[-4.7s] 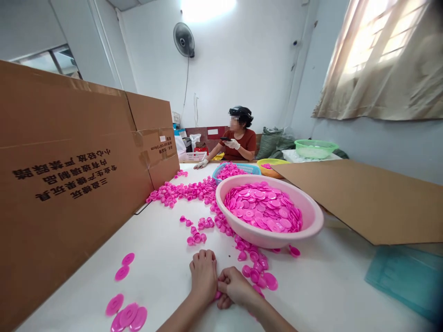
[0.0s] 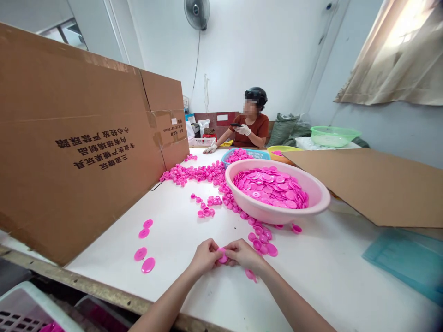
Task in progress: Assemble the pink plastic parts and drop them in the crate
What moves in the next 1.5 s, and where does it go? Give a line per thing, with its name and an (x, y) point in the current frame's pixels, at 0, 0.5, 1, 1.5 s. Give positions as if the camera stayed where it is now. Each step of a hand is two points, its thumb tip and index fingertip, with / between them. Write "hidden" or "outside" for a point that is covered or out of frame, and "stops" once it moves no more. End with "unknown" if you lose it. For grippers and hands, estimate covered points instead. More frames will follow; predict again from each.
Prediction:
pink plastic disc: (221, 254) (227, 261) (226, 265) (198, 275)
left hand: (222, 251)/(219, 251) (224, 238)/(223, 238) (223, 239)/(224, 237) (198, 256)/(196, 263)
right hand: (222, 250)/(221, 254) (223, 254)/(226, 255) (223, 255)/(226, 254) (200, 275)/(199, 269)

